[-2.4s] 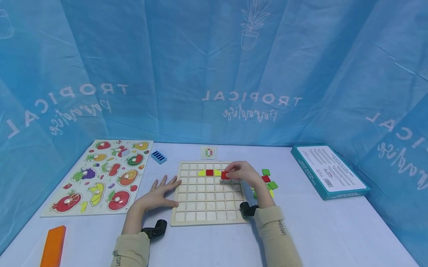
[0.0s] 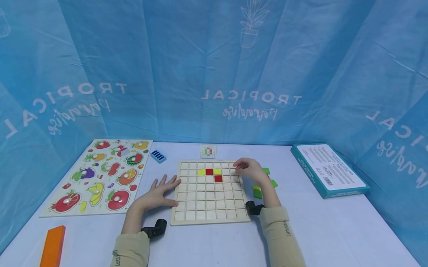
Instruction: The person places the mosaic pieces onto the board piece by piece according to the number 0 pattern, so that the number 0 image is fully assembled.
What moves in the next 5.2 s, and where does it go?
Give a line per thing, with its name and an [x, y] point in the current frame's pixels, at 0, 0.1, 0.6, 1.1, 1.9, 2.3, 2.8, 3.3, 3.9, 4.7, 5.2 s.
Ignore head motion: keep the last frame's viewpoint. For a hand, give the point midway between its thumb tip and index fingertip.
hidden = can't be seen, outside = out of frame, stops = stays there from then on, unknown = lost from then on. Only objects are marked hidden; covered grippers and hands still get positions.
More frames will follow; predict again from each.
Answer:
red square tile: [266, 178] [266, 178] [266, 178] [266, 178] [268, 177] [268, 175] [262, 171] [255, 167] [241, 168] [223, 180] [220, 185]
right hand: [230, 168] [232, 168] [244, 168] [254, 172] [261, 176] [260, 174] [254, 170] [249, 167] [236, 166] [220, 176] [217, 181]

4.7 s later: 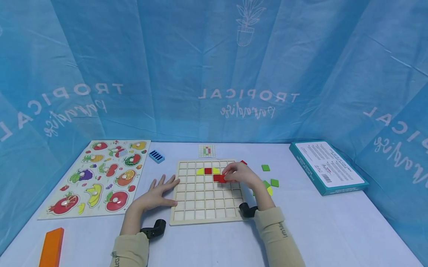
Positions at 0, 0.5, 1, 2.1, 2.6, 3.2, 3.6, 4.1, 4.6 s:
right hand: [219, 175] [216, 180] [216, 183] [221, 174] [227, 169] [234, 165] [236, 163] [237, 163] [241, 167]

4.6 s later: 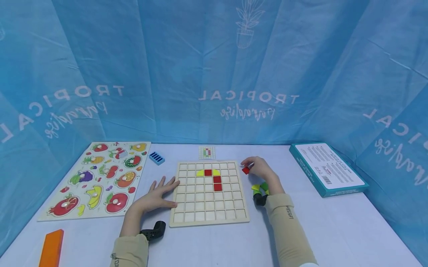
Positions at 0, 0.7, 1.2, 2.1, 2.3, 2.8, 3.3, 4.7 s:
red square tile: [246, 171] [248, 171] [243, 168] [232, 172] [229, 175] [221, 183] [219, 193] [219, 195]
right hand: [241, 168] [243, 169] [239, 166] [229, 169] [225, 172] [218, 180] [217, 189] [225, 182]

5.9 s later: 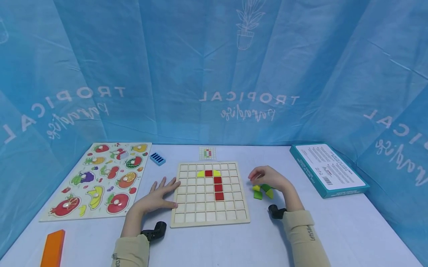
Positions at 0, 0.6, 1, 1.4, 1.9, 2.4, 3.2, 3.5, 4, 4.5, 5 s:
yellow quarter-circle tile: [257, 188] [257, 188] [258, 186] [255, 177] [252, 173] [246, 178] [230, 189] [225, 192] [221, 201] [219, 204] [220, 205]
right hand: [245, 180] [251, 186] [251, 185] [247, 176] [244, 172] [239, 174] [225, 184] [221, 189] [218, 197] stops

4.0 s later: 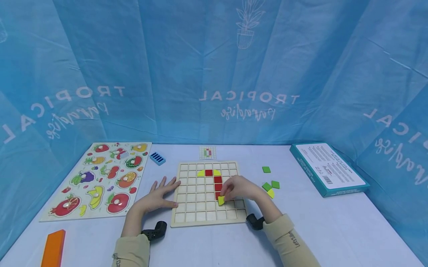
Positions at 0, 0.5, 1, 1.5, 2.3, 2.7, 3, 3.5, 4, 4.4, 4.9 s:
right hand: [219, 197] [218, 200] [218, 199] [227, 189] [249, 179] [254, 177] [260, 176] [266, 177] [268, 184] [267, 184] [264, 179]

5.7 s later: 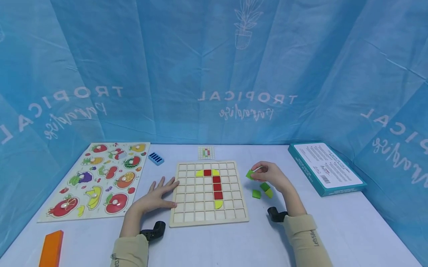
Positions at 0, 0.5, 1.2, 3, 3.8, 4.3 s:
green square tile: [251, 175] [241, 175] [225, 179] [209, 203] stops
right hand: [246, 172] [236, 172] [220, 176] [206, 200] [207, 199] [218, 185]

